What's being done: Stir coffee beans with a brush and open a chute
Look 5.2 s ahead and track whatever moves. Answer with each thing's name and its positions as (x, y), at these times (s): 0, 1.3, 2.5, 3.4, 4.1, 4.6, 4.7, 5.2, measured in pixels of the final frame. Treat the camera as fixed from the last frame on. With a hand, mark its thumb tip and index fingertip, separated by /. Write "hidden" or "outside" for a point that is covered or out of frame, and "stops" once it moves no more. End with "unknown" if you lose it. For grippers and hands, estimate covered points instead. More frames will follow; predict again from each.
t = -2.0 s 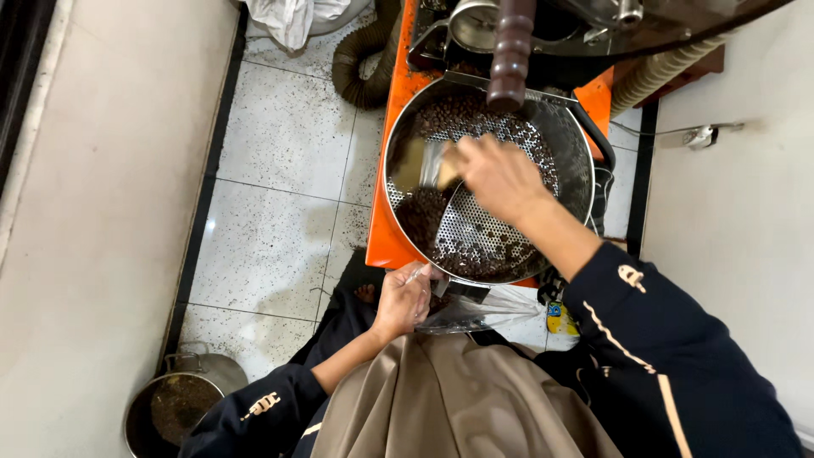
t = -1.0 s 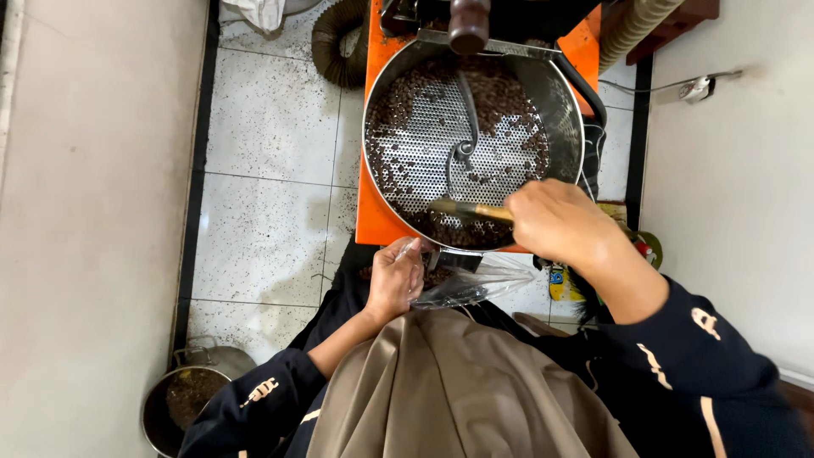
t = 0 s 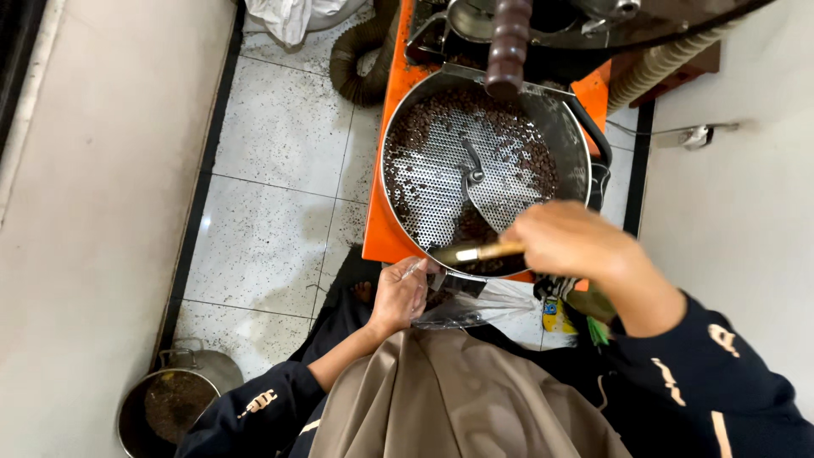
wooden-handled brush: (476, 253) (478, 241) (426, 152) (482, 245) (493, 155) (466, 166) (434, 176) (527, 143)
right hand: (527, 253)/(516, 259) (526, 265)/(532, 273) (471, 162)/(454, 160) (524, 258)/(519, 258) (536, 193)/(523, 190) (516, 181)/(483, 170) (480, 183)/(451, 174) (547, 168)/(550, 173)

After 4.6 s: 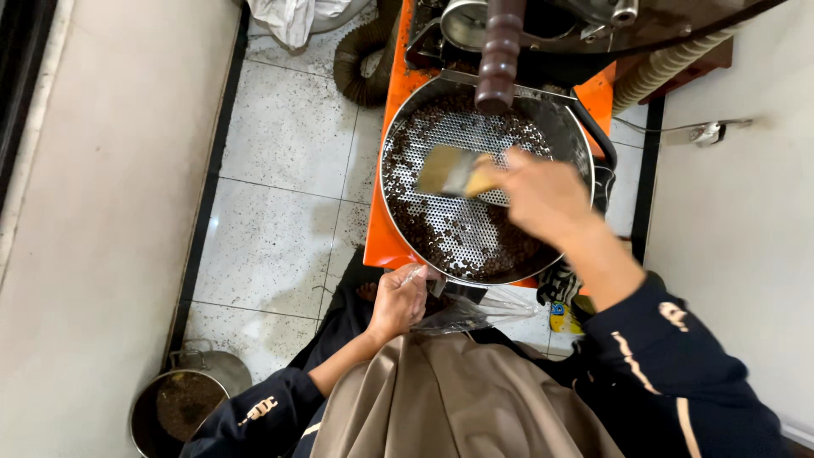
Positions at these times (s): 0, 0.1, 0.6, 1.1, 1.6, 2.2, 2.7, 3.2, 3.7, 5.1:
wooden-handled brush: (466, 174) (434, 185) (529, 148) (492, 260) (472, 261) (435, 243) (431, 195) (532, 146) (483, 267) (532, 155)
right hand: (516, 189)/(483, 178) (480, 192)/(450, 182) (549, 174)/(553, 179) (539, 261)/(536, 272) (519, 270)/(512, 271) (482, 258)/(453, 255) (486, 197)/(449, 187) (556, 171)/(557, 172) (538, 271)/(534, 279) (561, 183)/(561, 185)

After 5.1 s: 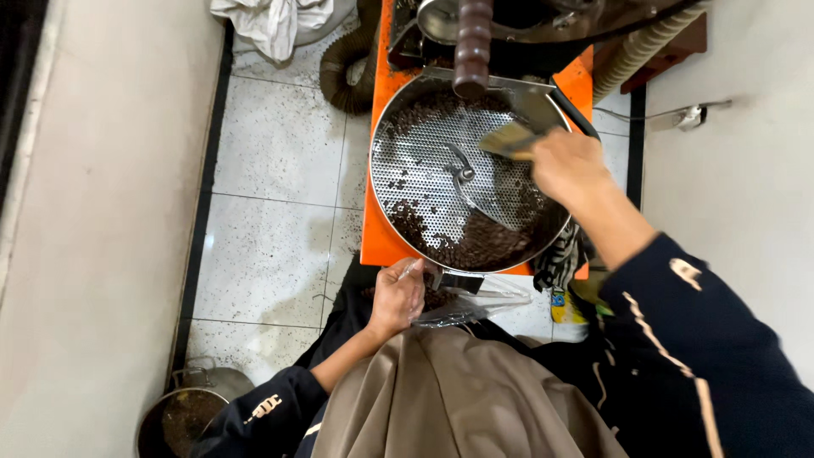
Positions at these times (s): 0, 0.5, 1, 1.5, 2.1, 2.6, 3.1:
wooden-handled brush: (516, 144) (483, 213) (437, 129) (505, 221) (476, 236) (423, 216) (447, 179)
right hand: (546, 168)/(547, 171) (543, 226)/(517, 219) (479, 147)/(478, 147) (547, 238)/(549, 244) (524, 242)/(523, 250) (469, 235)/(447, 225) (505, 184)/(469, 180)

